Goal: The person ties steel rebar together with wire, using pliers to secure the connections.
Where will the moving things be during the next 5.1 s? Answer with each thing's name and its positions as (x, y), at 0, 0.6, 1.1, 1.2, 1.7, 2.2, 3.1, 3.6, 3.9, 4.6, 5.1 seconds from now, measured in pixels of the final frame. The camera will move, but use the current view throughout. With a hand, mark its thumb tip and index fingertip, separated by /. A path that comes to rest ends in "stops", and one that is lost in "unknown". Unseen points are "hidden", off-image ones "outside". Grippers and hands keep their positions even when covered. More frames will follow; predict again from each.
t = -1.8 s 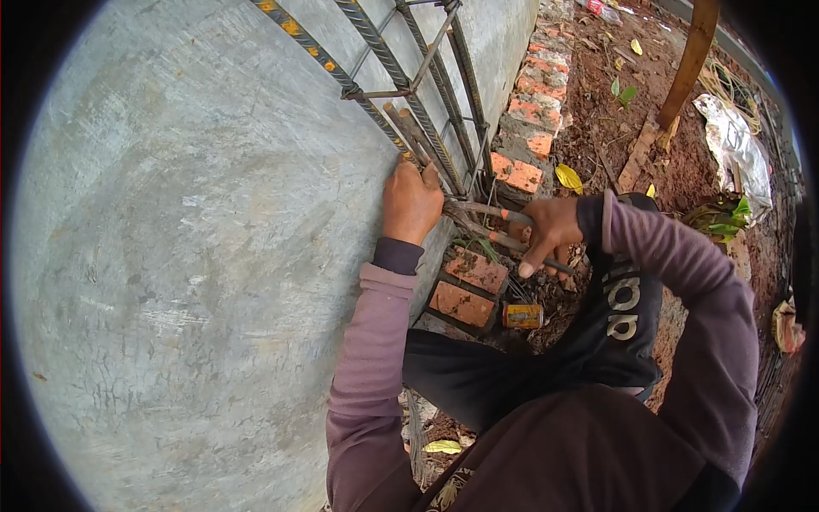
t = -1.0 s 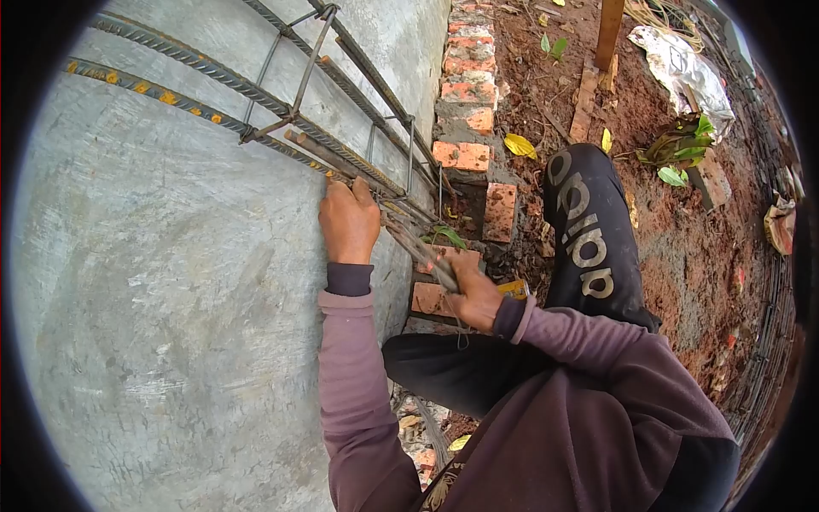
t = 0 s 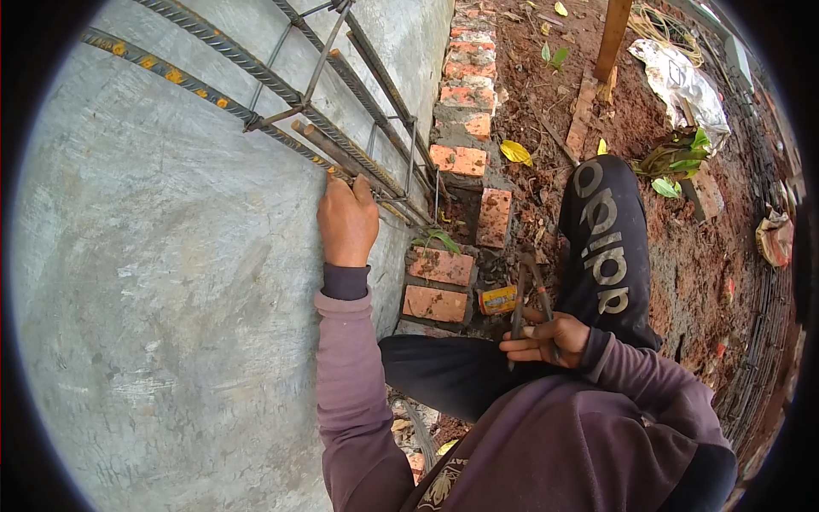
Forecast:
metal pincer pliers with orange bands: (531, 297) (510, 269) (518, 234) (495, 232) (547, 188) (428, 302) (395, 267) (398, 270) (428, 247) (438, 229) (421, 261)
left hand: (360, 177)/(353, 190) (360, 177)/(352, 192) (359, 177)/(352, 189) (359, 180)/(349, 186) (359, 178)/(349, 176) (360, 176)/(352, 193) (361, 178)/(352, 192) (361, 179)/(352, 193) (363, 178)/(353, 187) (300, 175)/(327, 154) (306, 163)/(341, 173)
right hand: (524, 335)/(509, 314) (524, 320)/(495, 287) (533, 287)/(517, 245) (520, 279)/(502, 237) (559, 278)/(544, 257) (434, 339)/(415, 324) (393, 302)/(388, 298) (396, 301)/(396, 283) (429, 275)/(425, 270) (442, 269)/(448, 272) (434, 299)/(431, 299)

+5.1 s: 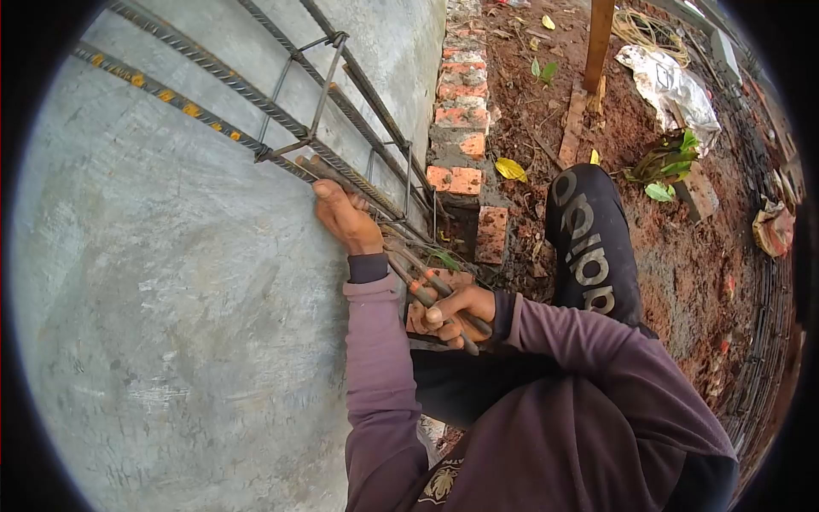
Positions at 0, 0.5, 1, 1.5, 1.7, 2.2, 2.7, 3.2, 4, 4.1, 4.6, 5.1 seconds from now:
metal pincer pliers with orange bands: (418, 278) (403, 287) (408, 281) (419, 274) (416, 274) (424, 264) (433, 244) (419, 274) (428, 267) (411, 284) (422, 274) (421, 274)
left hand: (309, 190)/(342, 198) (307, 191)/(332, 169) (314, 183)/(345, 194) (333, 173)/(343, 176) (343, 185)/(340, 178) (343, 182)/(337, 180) (343, 185)/(341, 180) (338, 184)/(337, 182) (344, 186)/(340, 189) (343, 186)/(339, 190) (343, 188)/(341, 189) (357, 200)/(342, 194)
right hand: (432, 313)/(429, 314) (420, 327)/(417, 314) (406, 324)/(399, 330) (433, 324)/(441, 288) (428, 322)/(442, 285) (452, 299)/(452, 254) (479, 260)/(463, 232) (432, 312)/(422, 290) (448, 303)/(457, 285) (423, 323)/(433, 316) (436, 306)/(440, 319) (438, 301)/(442, 320)

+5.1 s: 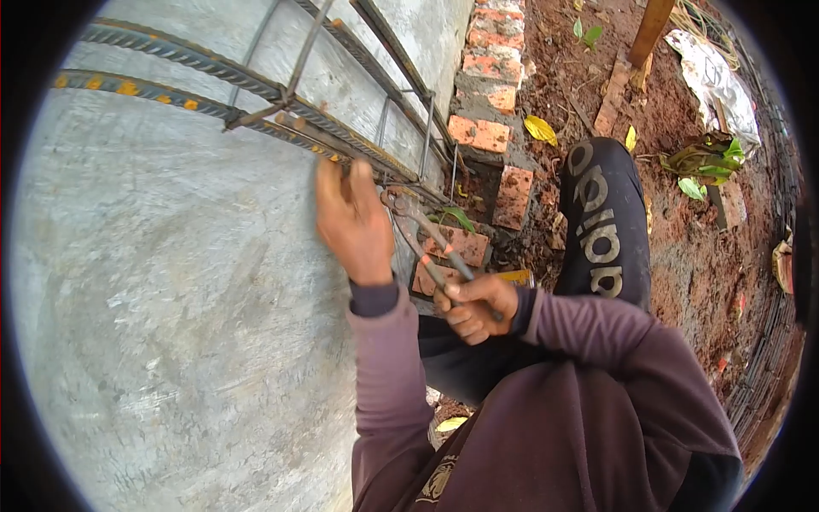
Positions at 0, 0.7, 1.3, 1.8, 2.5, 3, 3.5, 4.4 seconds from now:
metal pincer pliers with orange bands: (434, 251) (433, 235) (423, 242) (412, 246) (423, 234) (407, 249) (403, 238) (438, 256)
left hand: (363, 165)/(346, 154) (422, 203)/(416, 223) (420, 230)/(439, 227) (420, 222)/(430, 236) (428, 230)/(405, 235) (421, 233)/(430, 226) (413, 223)/(394, 229) (440, 254)/(440, 261)
right hand: (450, 284)/(453, 305) (430, 296)/(442, 282) (420, 312)/(407, 325) (392, 310)/(414, 322) (413, 323)/(415, 319) (407, 327)/(419, 330) (411, 324)/(411, 306) (447, 321)/(439, 279)

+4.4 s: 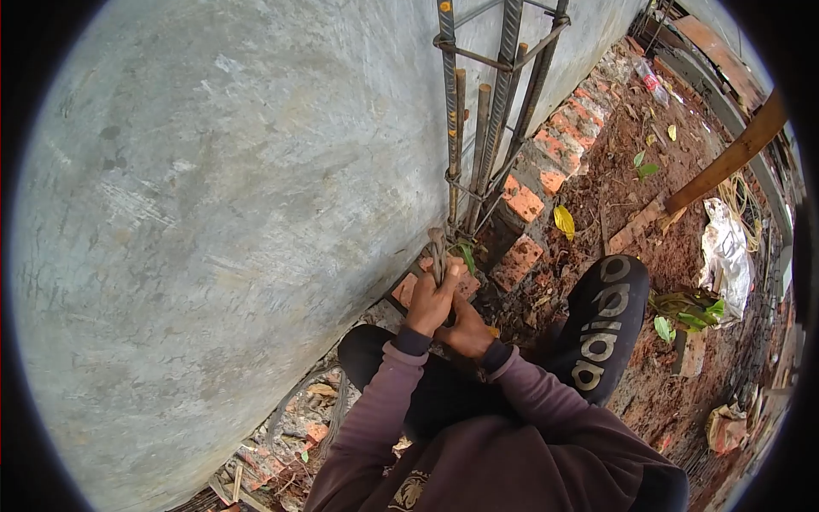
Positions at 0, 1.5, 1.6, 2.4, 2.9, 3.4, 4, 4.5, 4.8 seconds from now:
metal pincer pliers with orange bands: (440, 274) hidden hidden (445, 316) stops
thin piece of tie wire: hidden (438, 271) (438, 281) (454, 246) (450, 252) (448, 242) (454, 228) hidden hidden
left hand: (459, 268)/(449, 276) (439, 255)/(448, 256) (444, 260)/(452, 261) (445, 232)/(446, 224) (444, 240)/(445, 235) (442, 237)/(444, 227) (443, 230)/(446, 219) (445, 229)/(445, 219) (439, 234)/(442, 217)
right hand: (431, 329)/(439, 291) (434, 279)/(432, 274) (440, 278)/(436, 276) (458, 258)/(456, 248) (453, 260)/(446, 256) (458, 257)/(453, 259) (471, 213)/(467, 204) (471, 219)/(471, 216) (469, 215)/(471, 215)

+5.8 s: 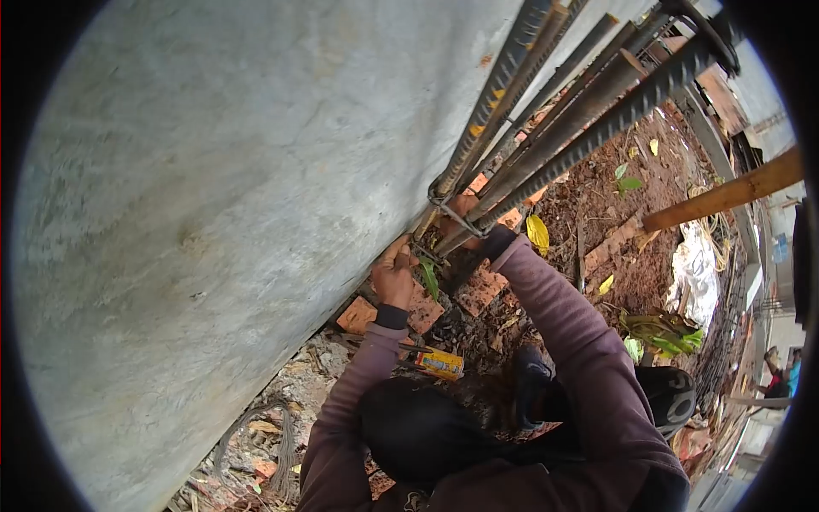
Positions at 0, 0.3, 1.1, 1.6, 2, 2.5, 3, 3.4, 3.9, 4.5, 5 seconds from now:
right hand: (443, 228)/(438, 219) (443, 232)/(437, 221) (433, 217)/(436, 226) (434, 229)/(434, 218) (431, 224)/(433, 218) (429, 230)/(430, 228) (418, 220)/(418, 219) (426, 226)/(424, 227) (463, 232)/(459, 230) (418, 251)/(409, 253) (415, 262)/(414, 264)

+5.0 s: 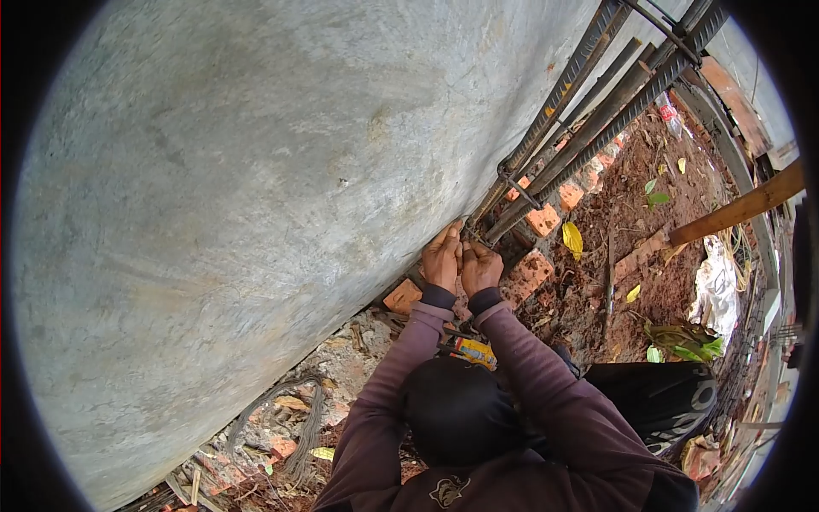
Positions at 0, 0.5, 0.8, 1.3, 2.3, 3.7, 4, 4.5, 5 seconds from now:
thin piece of tie wire: (465, 238) (470, 238) (472, 241) (461, 225) hidden (470, 246) (468, 237) (464, 223) (470, 221)
right hand: (466, 247)/(465, 250) (470, 261)/(471, 258) (473, 270)/(474, 262) (457, 238)/(463, 240) (461, 242)/(469, 228) (474, 274)/(471, 268) (446, 232)/(440, 240) (482, 231)/(467, 233) (490, 207)/(489, 202)

